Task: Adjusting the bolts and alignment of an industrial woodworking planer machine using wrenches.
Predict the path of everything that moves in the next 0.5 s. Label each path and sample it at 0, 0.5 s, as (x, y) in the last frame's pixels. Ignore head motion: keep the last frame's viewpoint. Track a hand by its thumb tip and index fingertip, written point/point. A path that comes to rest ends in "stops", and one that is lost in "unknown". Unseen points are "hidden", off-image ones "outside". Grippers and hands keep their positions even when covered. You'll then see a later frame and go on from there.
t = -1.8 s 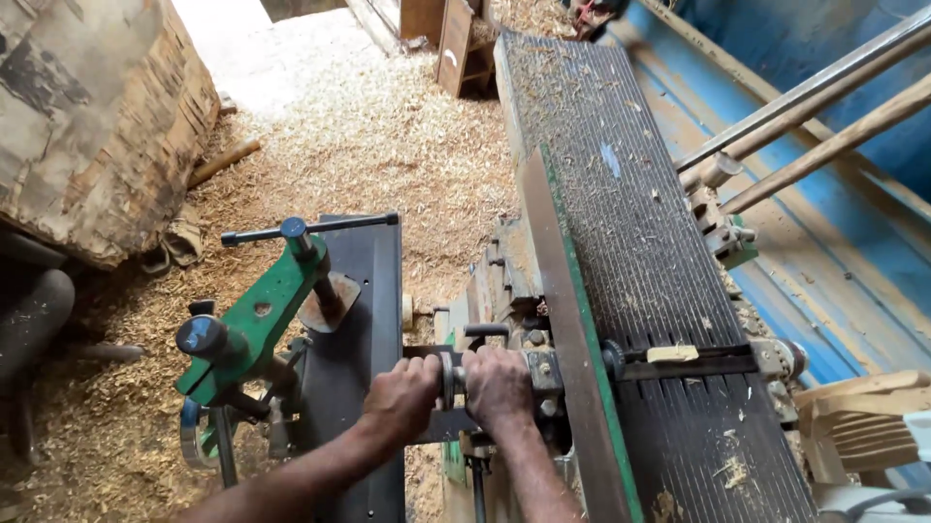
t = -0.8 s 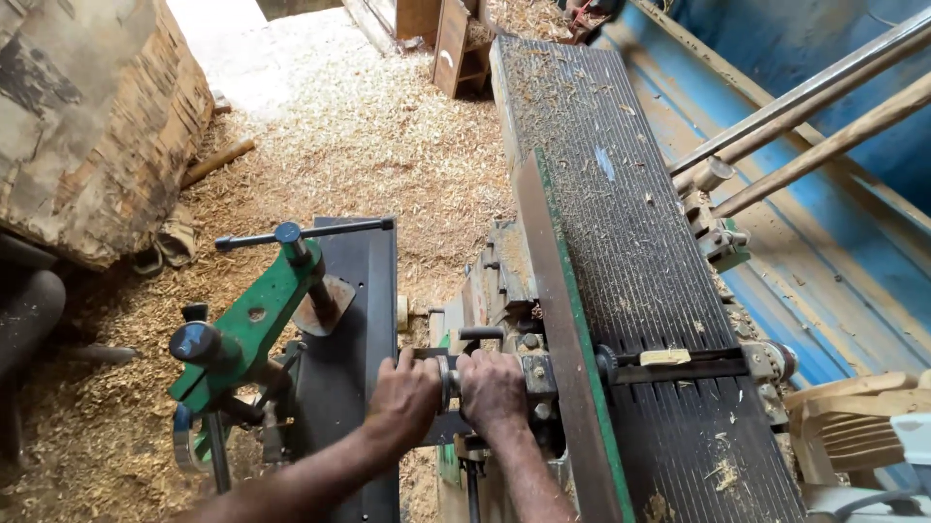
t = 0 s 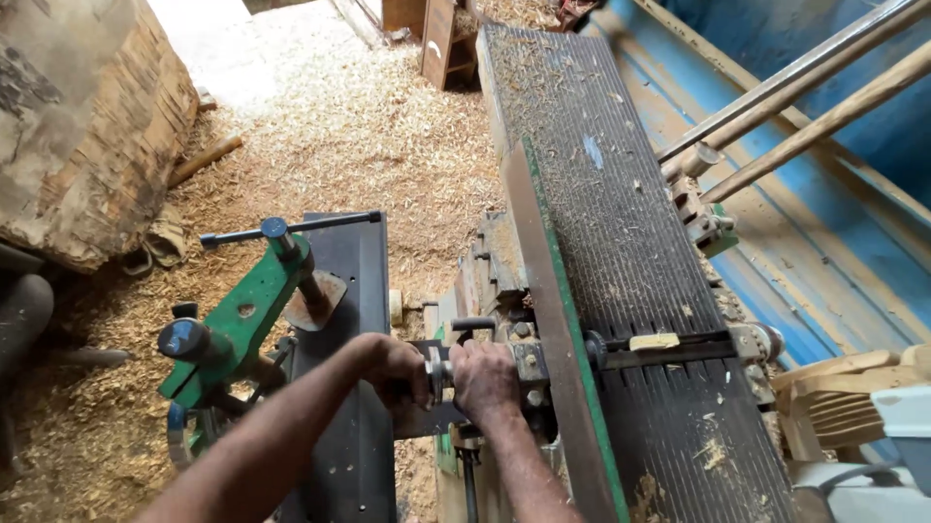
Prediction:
left hand: (423, 410)/(423, 407) (416, 391)/(410, 382)

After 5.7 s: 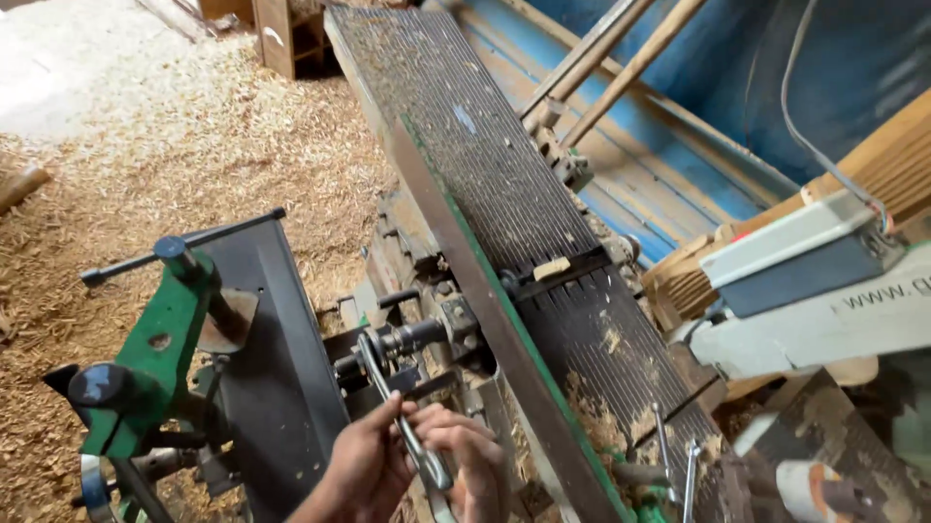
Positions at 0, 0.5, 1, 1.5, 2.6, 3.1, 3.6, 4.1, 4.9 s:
steel spindle arbor with flange and nut: (396, 343) (396, 343) (396, 343) (396, 343) (408, 345) (414, 343) (413, 342) (397, 369) (397, 369)
large double open-ended wrench: (399, 413) (374, 441) (563, 522) (390, 266) (597, 378) (526, 333) (505, 368) (483, 379) (510, 368)
left hand: (389, 401)/(414, 412) (345, 385)/(361, 395) (487, 509)/(497, 449) (373, 279)/(422, 294) (382, 360)/(387, 342) (387, 362)/(389, 341) (390, 357)/(387, 342) (428, 374)/(467, 313) (490, 374)/(494, 321)
right hand: (435, 517)/(434, 488) (397, 491)/(398, 475) outside (616, 439)/(607, 433) (565, 370)/(554, 362) (499, 321)/(495, 321) (464, 352)/(460, 353) (454, 385)/(449, 381) unknown

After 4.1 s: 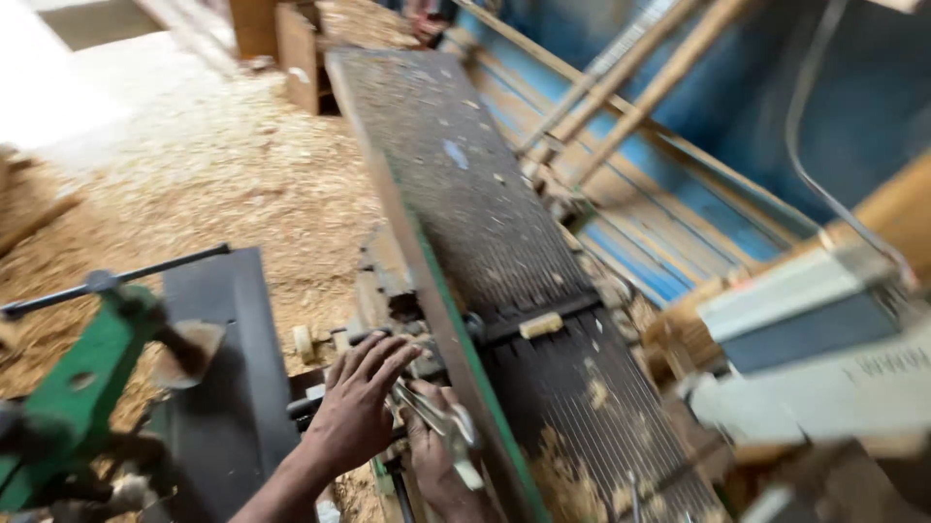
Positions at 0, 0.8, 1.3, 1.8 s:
large double open-ended wrench: (433, 417) (447, 410) (449, 421) (463, 429)
left hand: (375, 408)/(419, 342) (406, 420)/(439, 354) (417, 431)/(447, 365) (423, 430)/(462, 370)

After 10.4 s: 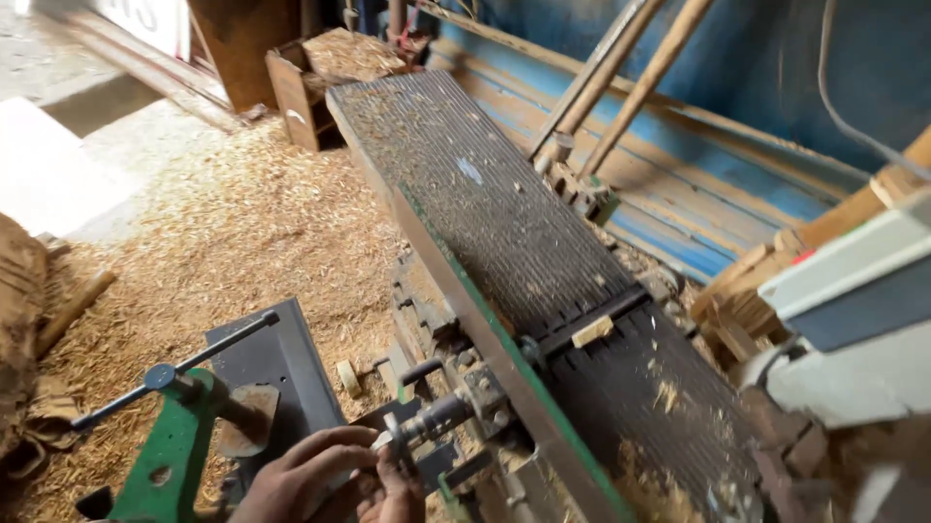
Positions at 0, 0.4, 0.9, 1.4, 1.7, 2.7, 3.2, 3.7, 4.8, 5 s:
steel spindle arbor with flange and nut: (417, 427) (403, 432) (429, 423) (426, 415) (421, 402) (410, 409) (415, 411) (410, 409) (414, 399) (409, 387)
left hand: (360, 486)/(373, 457) (114, 448)/(138, 428) (286, 285)/(300, 289) (429, 379)/(436, 406) (431, 379)/(431, 386) (424, 396)/(428, 388) (426, 401)/(440, 389) (431, 404)/(443, 392) (437, 371)/(443, 390) (432, 387)/(447, 388)
right hand: (383, 477)/(377, 473) (395, 460)/(389, 436) (398, 446)/(388, 433) (406, 453)/(400, 449) (386, 412)/(402, 440) (381, 415)/(396, 451) (377, 424)/(398, 451) (380, 403)/(398, 435) (403, 445)/(401, 415) (377, 371)/(417, 418)

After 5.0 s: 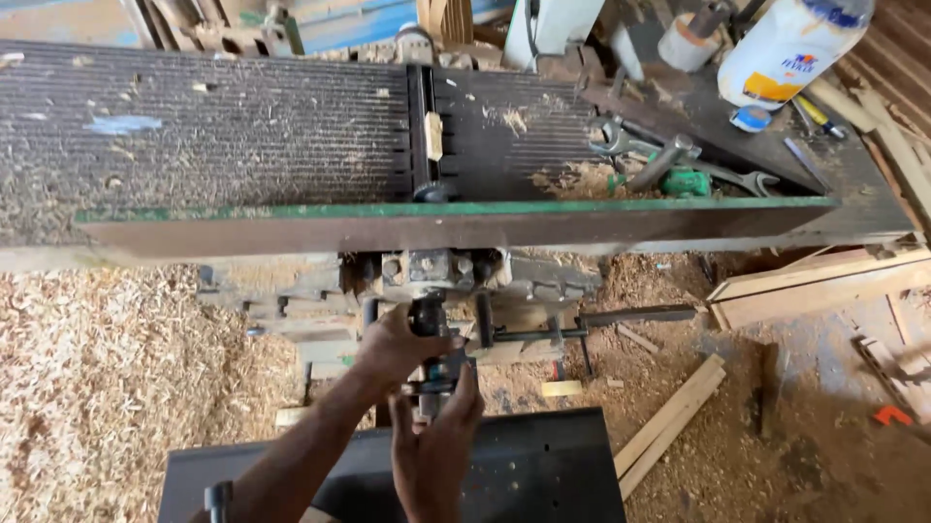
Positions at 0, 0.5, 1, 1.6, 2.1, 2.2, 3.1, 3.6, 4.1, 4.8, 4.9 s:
steel spindle arbor with flange and nut: (433, 366) (442, 369) (428, 385) (436, 374) (438, 375) (436, 389) (432, 386) stops
left hand: (444, 342)/(443, 328) (448, 343)/(429, 333) (433, 322)/(430, 336) (429, 329)/(428, 321) (447, 348)/(426, 325) (433, 341)/(440, 333) (435, 338)/(443, 330) (441, 347)/(427, 349) (429, 332)/(445, 347) (438, 340)/(445, 337) (447, 346)/(438, 347)
right hand: (413, 394)/(474, 370) (428, 383)/(481, 368) (448, 378)/(427, 377) (454, 391)/(479, 374) (441, 403)/(472, 394) (438, 399)/(467, 394) (457, 400)/(440, 393) (466, 393)/(435, 386) (461, 396)/(429, 387) (458, 396)/(436, 386) (438, 394)/(451, 381)

